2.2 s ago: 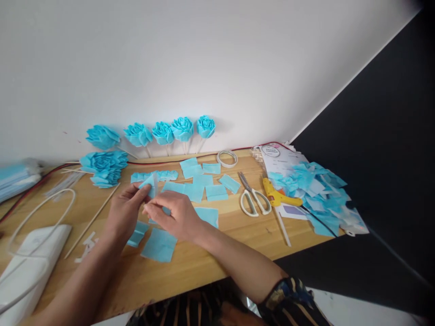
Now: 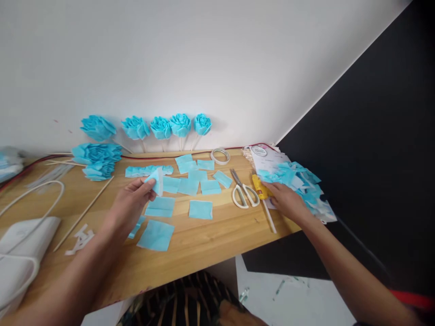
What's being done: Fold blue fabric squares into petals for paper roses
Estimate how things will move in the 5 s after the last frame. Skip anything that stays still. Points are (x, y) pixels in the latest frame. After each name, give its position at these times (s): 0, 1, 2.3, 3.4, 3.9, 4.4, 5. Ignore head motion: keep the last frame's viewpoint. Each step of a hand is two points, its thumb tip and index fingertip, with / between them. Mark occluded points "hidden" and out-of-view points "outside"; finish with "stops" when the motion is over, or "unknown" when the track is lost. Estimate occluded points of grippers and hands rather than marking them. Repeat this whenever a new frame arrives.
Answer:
folded blue fabric petal: (156, 181) (157, 181) (167, 200) (167, 194) (160, 186) (159, 202) (176, 205)
yellow hot glue gun: (262, 189) (195, 158) (258, 178) hidden hidden (255, 183) (255, 183)
white tape roll: (220, 155) (220, 155) (220, 155) (219, 155) (218, 149) (181, 188) (174, 183)
left hand: (157, 181)/(154, 187) (156, 180)/(155, 190) (165, 195)/(165, 197) (166, 190)/(163, 197) (158, 183)/(157, 190) (162, 198)/(161, 202) (172, 206)/(178, 207)
right hand: (274, 196)/(263, 184) (202, 161)/(196, 164) (269, 182)/(255, 173) (222, 162)/(218, 162) (221, 157)/(219, 159) (197, 191)/(190, 195) (190, 194)/(180, 189)

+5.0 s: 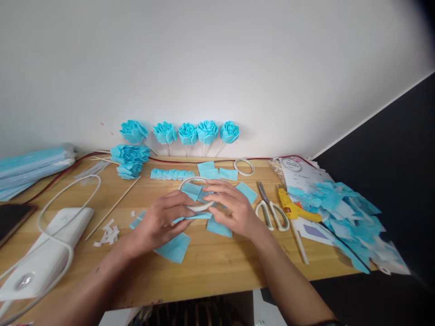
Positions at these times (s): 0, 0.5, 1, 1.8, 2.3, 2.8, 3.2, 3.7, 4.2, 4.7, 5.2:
folded blue fabric petal: (196, 217) (198, 215) (197, 211) (192, 197) (188, 198) (173, 197) (176, 200) (181, 206) (182, 206) (181, 205) (175, 199)
white tape roll: (196, 194) (198, 193) (194, 188) (187, 182) (191, 187) (186, 179) (190, 181) (192, 188) (192, 188) (190, 188) (187, 180)
white-handled scissors: (269, 207) (269, 207) (269, 207) (269, 207) (268, 205) (263, 224) (233, 234) (223, 218) (220, 216) (214, 218) (230, 231)
left hand: (192, 218)/(198, 221) (192, 217)/(199, 218) (190, 212)/(194, 212) (184, 204)/(186, 205) (182, 203)/(179, 205) (170, 196)/(168, 205) (175, 199)/(171, 207) (180, 204)/(175, 209) (181, 204)/(177, 209) (181, 204)/(178, 209) (175, 198)/(172, 205)
right hand: (212, 208)/(203, 202) (214, 206)/(199, 200) (218, 198)/(214, 197) (263, 192)/(254, 181) (268, 215)/(270, 204) (277, 230)/(247, 204) (275, 227)/(211, 231) (245, 203)/(205, 216) (227, 207)/(201, 213) (208, 230)/(194, 215) (253, 229)/(208, 229)

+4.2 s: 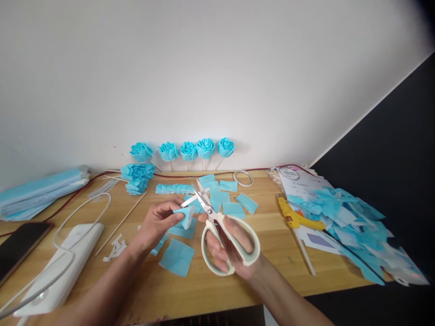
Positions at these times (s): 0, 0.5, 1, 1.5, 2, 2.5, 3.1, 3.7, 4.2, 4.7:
folded blue fabric petal: (184, 216) (183, 216) (178, 210) (181, 214) (182, 219) (181, 216) (183, 207) (183, 216) stops
white-handled scissors: (217, 223) (213, 225) (226, 236) (222, 231) (228, 227) (234, 226) (244, 242) (229, 231) (226, 235) (229, 236)
right hand: (224, 214)/(201, 221) (207, 235)/(195, 224) (246, 232)/(208, 236) (236, 220)/(203, 232) (238, 216)/(211, 228) (248, 215)/(220, 228) (284, 237)/(222, 244) (248, 218)/(209, 234) (246, 243)/(206, 231) (246, 231)/(207, 232)

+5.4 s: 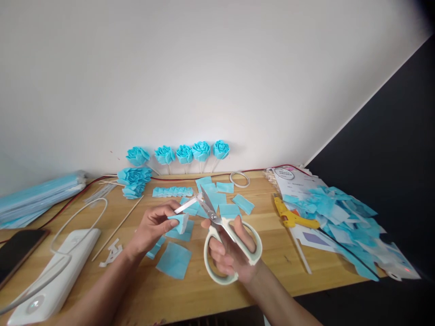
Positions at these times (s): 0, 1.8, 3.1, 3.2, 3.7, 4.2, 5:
folded blue fabric petal: (179, 222) (185, 226) (184, 228) (181, 227) (168, 214) (174, 220) (176, 224)
white tape roll: (187, 205) (195, 206) (195, 209) (194, 210) (182, 195) (185, 201) (186, 205)
white-handled scissors: (220, 225) hidden (239, 203) (242, 203) (245, 217) (215, 233) (213, 220)
left hand: (178, 221)/(174, 227) (184, 224)/(180, 230) (183, 227)/(180, 231) (180, 225)/(175, 230) (167, 213)/(165, 219) (171, 218)/(168, 226) (173, 222)/(169, 228)

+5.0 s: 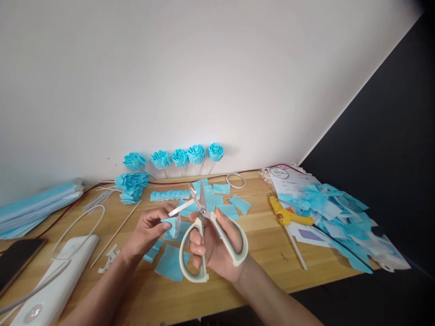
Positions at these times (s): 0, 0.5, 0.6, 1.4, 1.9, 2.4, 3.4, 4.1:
folded blue fabric petal: (172, 225) (173, 226) (173, 226) (171, 224) (171, 225) (168, 227) (170, 230) (175, 239)
white tape roll: (181, 207) (182, 208) (182, 208) (182, 205) (181, 205) (181, 205) (183, 208) (208, 208)
white-handled scissors: (207, 220) (207, 220) (208, 220) (217, 238) (218, 232) (221, 231) (223, 238) (219, 256)
left hand: (169, 224)/(165, 230) (170, 224)/(166, 230) (172, 224)/(168, 231) (169, 223)/(166, 230) (168, 224)/(166, 230) (165, 226)/(163, 232) (169, 228)/(164, 233) (173, 239)/(170, 245)
right hand: (213, 208)/(191, 218) (213, 210)/(192, 218) (212, 210)/(191, 218) (233, 222)/(196, 252) (228, 217)/(204, 242) (229, 217)/(210, 240) (226, 241)/(203, 241) (206, 268)/(201, 249)

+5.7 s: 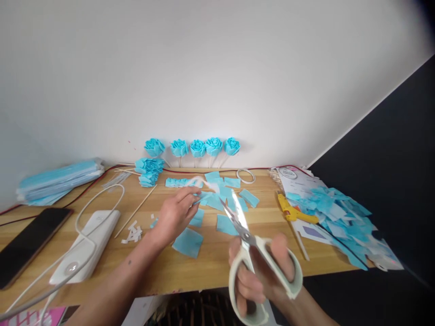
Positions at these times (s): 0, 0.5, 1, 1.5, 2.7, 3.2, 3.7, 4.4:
folded blue fabric petal: (197, 201) (197, 201) (214, 224) (215, 228) (196, 225) (194, 198) (184, 201) (184, 203)
white tape roll: (194, 185) (189, 184) (202, 199) (204, 203) hidden (192, 200) (194, 206) (194, 208)
white-handled scissors: (250, 243) (254, 225) (235, 218) (242, 221) (246, 221) (270, 227) (268, 241) (268, 240)
left hand: (194, 199)/(197, 203) (195, 201)/(198, 204) (211, 224)/(212, 227) (213, 229)/(212, 232) (198, 221)/(198, 227) (194, 198)/(186, 206) (185, 199)/(181, 205) (186, 201)/(183, 205)
right hand: (285, 240)/(236, 266) (242, 235)/(247, 204) (228, 224)/(235, 200) (231, 225)/(239, 202) (232, 228)/(236, 205) (274, 227)/(262, 232) (267, 241)/(262, 235) (268, 242)/(261, 238)

